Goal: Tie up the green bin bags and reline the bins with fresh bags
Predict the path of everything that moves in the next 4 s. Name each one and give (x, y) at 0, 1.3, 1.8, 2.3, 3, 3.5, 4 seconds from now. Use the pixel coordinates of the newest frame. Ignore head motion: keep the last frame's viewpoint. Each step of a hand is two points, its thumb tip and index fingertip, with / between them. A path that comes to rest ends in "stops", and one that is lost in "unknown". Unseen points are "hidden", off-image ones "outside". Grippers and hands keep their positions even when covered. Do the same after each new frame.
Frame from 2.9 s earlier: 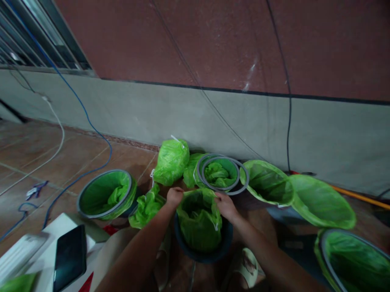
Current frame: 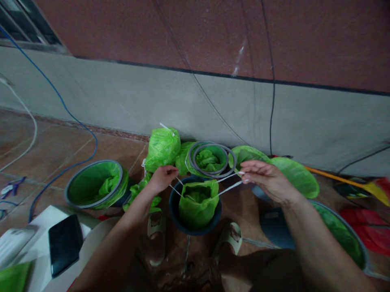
filled green drawstring bin bag: (198, 204) (197, 206) (198, 214) (193, 208) (192, 213) (193, 209) (193, 207)
left hand: (178, 173)/(180, 173) (199, 177)/(203, 181) (215, 196)/(214, 203) (205, 186)/(206, 190) (204, 190)/(212, 189) (202, 179)/(207, 179) (192, 181)/(194, 184)
right hand: (242, 179)/(239, 170) (222, 158)/(221, 153) (223, 160)/(224, 152) (211, 196)/(215, 204) (202, 191)/(208, 193) (204, 179)/(201, 182) (212, 181)/(213, 187)

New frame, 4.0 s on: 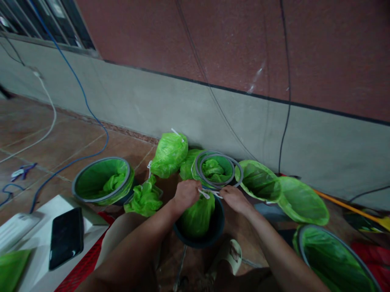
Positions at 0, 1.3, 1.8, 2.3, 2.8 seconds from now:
left hand: (199, 190)/(200, 193) (214, 191)/(214, 198) (213, 192)/(212, 198) (209, 199)/(210, 198) (210, 197)/(214, 197)

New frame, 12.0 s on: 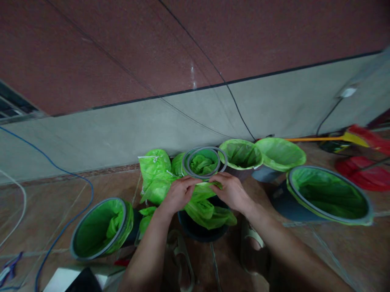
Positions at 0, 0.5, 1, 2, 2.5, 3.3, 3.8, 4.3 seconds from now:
empty green bin bag: (206, 208) (200, 195) (205, 203) (206, 177) (205, 176) (217, 190) (214, 199) (211, 187)
left hand: (196, 185)/(205, 184) (182, 179)/(188, 168) (197, 184)/(205, 176) (159, 172)/(159, 166) (162, 173)/(163, 171) (193, 182)/(194, 178) (201, 188)/(204, 180) (166, 181)/(171, 169)
right hand: (214, 185)/(209, 185) (229, 175)/(223, 171) (207, 185)/(205, 177) (256, 162)/(253, 161) (258, 161)/(255, 161) (247, 168)/(244, 163) (212, 184)/(203, 180) (252, 164)/(248, 159)

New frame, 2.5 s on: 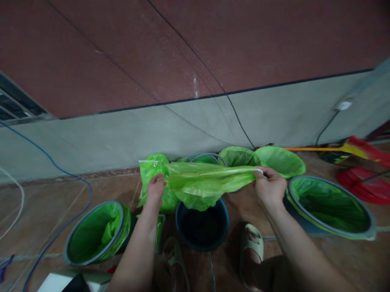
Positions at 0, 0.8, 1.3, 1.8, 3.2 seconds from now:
empty green bin bag: (204, 182) (216, 197) (212, 206) (210, 194) (227, 191)
left hand: (162, 177)/(163, 176) (192, 188)/(193, 184) (199, 194)/(203, 186) (166, 186)/(171, 174) (180, 190)/(190, 177)
right hand: (256, 170)/(254, 169) (245, 176)/(243, 171) (211, 191)/(202, 186) (251, 172)/(247, 167) (286, 171)/(285, 169)

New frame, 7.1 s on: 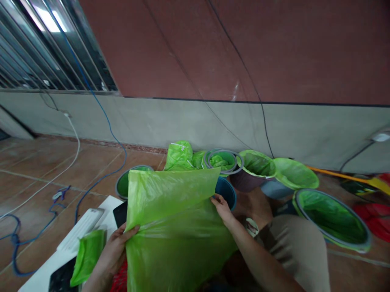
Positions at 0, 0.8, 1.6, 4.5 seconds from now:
empty green bin bag: (177, 227) (213, 223) (259, 187) (212, 199)
left hand: (143, 231)/(142, 220) (166, 203)/(166, 196) (194, 176)/(194, 162) (209, 186)/(209, 181)
right hand: (211, 199)/(210, 197) (273, 200)/(272, 186) (347, 209)/(342, 195) unknown

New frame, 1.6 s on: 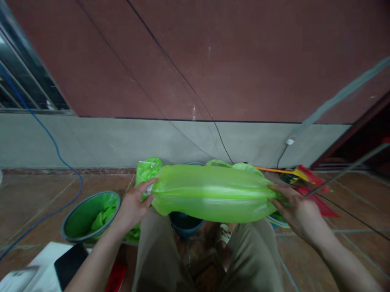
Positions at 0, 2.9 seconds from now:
empty green bin bag: (213, 194) (185, 214)
left hand: (156, 196)/(157, 181) (181, 201)/(181, 196)

